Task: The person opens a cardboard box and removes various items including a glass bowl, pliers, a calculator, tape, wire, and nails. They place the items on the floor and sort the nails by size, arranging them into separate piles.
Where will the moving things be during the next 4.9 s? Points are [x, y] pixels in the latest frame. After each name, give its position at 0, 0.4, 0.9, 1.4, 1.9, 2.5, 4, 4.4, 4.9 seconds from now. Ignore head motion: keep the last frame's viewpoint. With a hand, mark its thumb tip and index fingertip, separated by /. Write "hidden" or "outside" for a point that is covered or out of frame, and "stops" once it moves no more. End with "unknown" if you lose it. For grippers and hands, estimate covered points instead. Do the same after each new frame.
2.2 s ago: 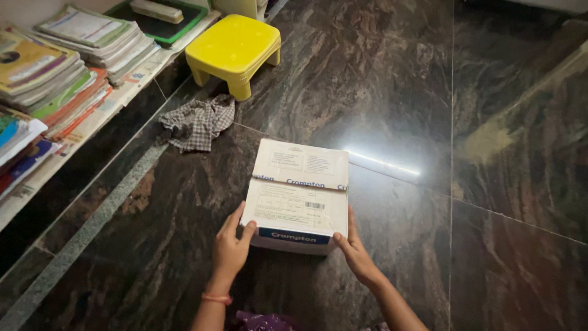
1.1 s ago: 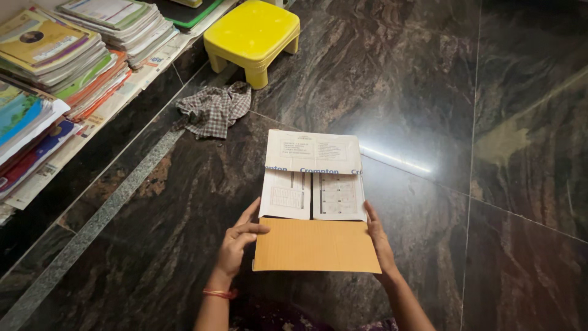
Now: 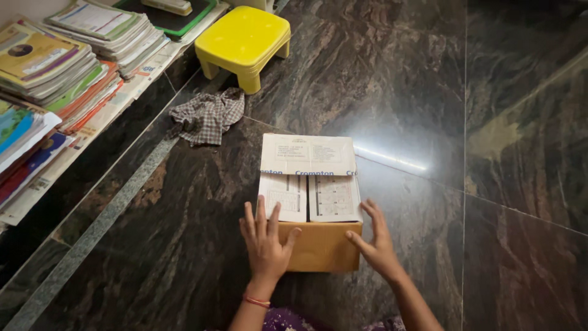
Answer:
left hand: [299, 229]/[277, 205] [303, 229]/[285, 205] [305, 230]/[286, 210] [305, 229]/[286, 217] [303, 229]/[285, 220] [277, 221]/[263, 205] [255, 215]/[243, 209] [259, 214]/[258, 206] [255, 213]/[259, 209]
right hand: [348, 233]/[363, 203] [322, 208]/[321, 196] [313, 162]/[329, 128] [311, 161]/[326, 136] [315, 180]/[325, 147] [340, 221]/[364, 194] [306, 221]/[309, 218] [356, 197]/[368, 188] [375, 214]/[378, 208]

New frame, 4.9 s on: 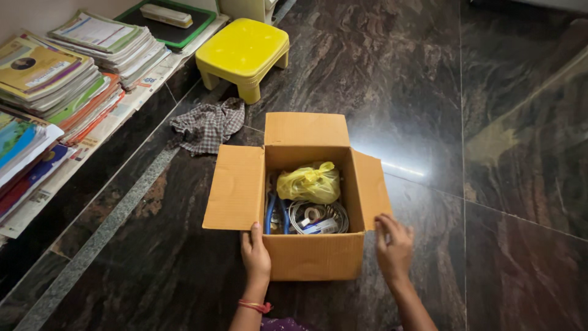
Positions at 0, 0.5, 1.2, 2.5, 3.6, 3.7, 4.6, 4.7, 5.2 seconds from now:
white cardboard box: [310, 196] [311, 197] [263, 203] [284, 203] [285, 207] [288, 206] [314, 200] [315, 200] [320, 197]
left hand: [255, 226]/[259, 221] [266, 221]/[273, 227] [239, 220]/[233, 224] [329, 228]/[316, 207] [245, 227]/[240, 220] [254, 229]/[249, 219] [323, 227]/[292, 198] [324, 227]/[294, 197] [334, 222]/[303, 193]
right hand: [374, 225]/[377, 219] [359, 230]/[371, 216] [321, 247]/[324, 238] [345, 244]/[337, 238] [314, 219]/[313, 213] [318, 218]/[316, 214] [374, 220]/[357, 218] [375, 220]/[357, 217] [383, 218]/[363, 214]

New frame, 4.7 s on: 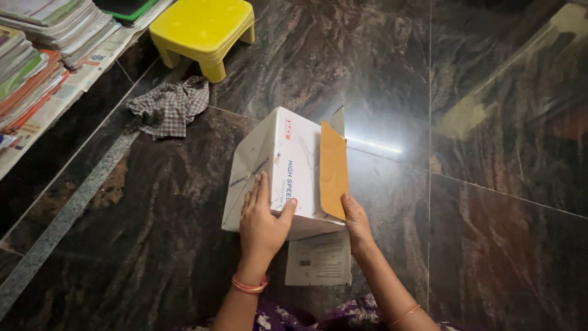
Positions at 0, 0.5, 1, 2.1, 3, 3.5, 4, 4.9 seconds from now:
white cardboard box: [285, 175] [289, 172] [288, 171] [280, 158] [272, 146] [206, 178] [150, 178] [177, 190]
left hand: [292, 201]/[261, 173] [302, 196]/[269, 168] [302, 198]/[270, 167] [294, 188]/[263, 152] [236, 190]/[218, 158] [134, 236]/[147, 218] [77, 261]/[107, 230] [166, 213]/[163, 240]
right hand: [346, 192]/[330, 191] [354, 189]/[336, 187] [355, 192]/[338, 190] [354, 185]/[333, 183] [336, 178]/[316, 171] [178, 221]/[185, 207] [175, 220]/[179, 190] [205, 236]/[210, 229]

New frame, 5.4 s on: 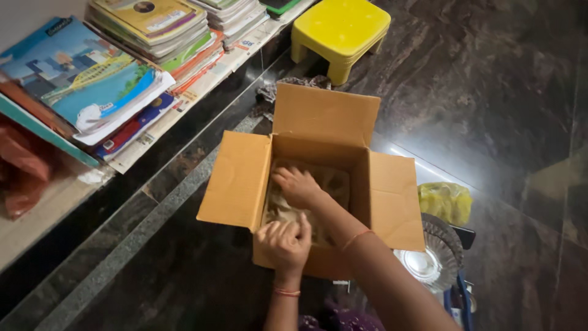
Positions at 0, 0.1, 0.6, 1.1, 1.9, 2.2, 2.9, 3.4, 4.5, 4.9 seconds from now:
white cardboard box: [315, 198] [316, 198] [309, 188] [301, 178] stops
small blue and white packet: [461, 326] [461, 326] [461, 326] [461, 326] [461, 326] [461, 326] [454, 274] [450, 242] [435, 233] [435, 233]
nail and white wall plug: [343, 283] [343, 283] [343, 283] [343, 283] [341, 264] [341, 259] hidden hidden hidden hidden
left hand: [301, 213]/[297, 237] [301, 211]/[297, 236] [293, 200]/[291, 216] [359, 254]/[360, 254] [328, 279]/[324, 261] [342, 265]/[342, 255] [321, 270]/[321, 266] [361, 254]/[355, 240] [376, 251]/[363, 241] [377, 255]/[375, 246]
right hand: [286, 191]/[274, 176] [291, 196]/[275, 186] [360, 205]/[357, 193] [435, 258]/[450, 239] [401, 310]/[438, 268] [413, 288]/[444, 255] [430, 314]/[437, 297] [437, 265]/[450, 245] [423, 264]/[432, 256] [429, 261]/[422, 254]

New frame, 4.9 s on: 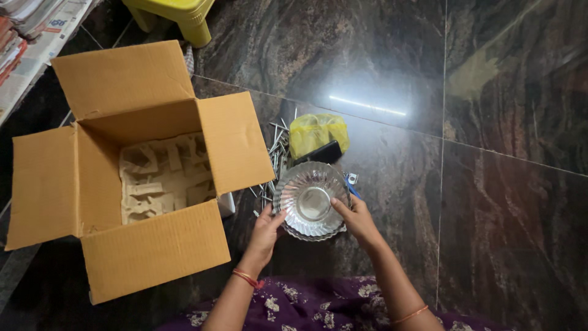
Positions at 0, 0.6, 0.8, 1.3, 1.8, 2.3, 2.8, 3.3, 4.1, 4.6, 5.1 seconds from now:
ribbed glass bowl: [312, 201] [359, 181] [393, 173] [426, 206] [437, 215] stops
knotted yellow plastic bag: [319, 134] [319, 134] [319, 134] [319, 134] [319, 134] [319, 134] [319, 134] [309, 130] [312, 136] [312, 141] [325, 166]
left hand: [284, 211]/[285, 202] [320, 208]/[321, 197] [336, 203]/[336, 197] [336, 207]/[337, 206] [324, 207]/[302, 194] [324, 209]/[304, 194] [327, 209]/[307, 193] [329, 208]/[306, 193] [330, 207]/[306, 193] [329, 207]/[305, 194] [326, 206]/[299, 193]
right hand: [333, 200]/[329, 194] [376, 177]/[375, 170] [412, 173]/[413, 166] [442, 208]/[444, 203] [414, 189]/[427, 175] [376, 186]/[388, 167] [347, 170]/[356, 152] [316, 139]/[320, 106] [320, 149]/[315, 111] [319, 150]/[322, 129] [329, 193]/[336, 166]

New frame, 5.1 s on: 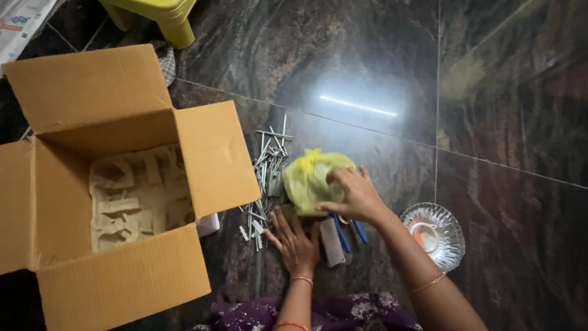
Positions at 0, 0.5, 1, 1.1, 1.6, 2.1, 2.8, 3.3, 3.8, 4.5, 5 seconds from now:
knotted yellow plastic bag: [317, 183] [323, 181] [412, 157] [413, 156] [423, 161] stops
blue-handled pliers: [346, 230] [346, 230] [346, 230] [346, 230] [346, 230] [337, 202] [367, 200] [388, 185] [378, 187] stops
right hand: [320, 210]/[329, 181] [334, 198]/[341, 165] [419, 176]/[431, 155] [422, 174]/[432, 156] [374, 182]/[381, 168] [337, 215]/[346, 206] [374, 205]/[370, 200] [390, 192]/[388, 191] [381, 199]/[384, 198] [408, 211]/[420, 197] [351, 203]/[359, 187]

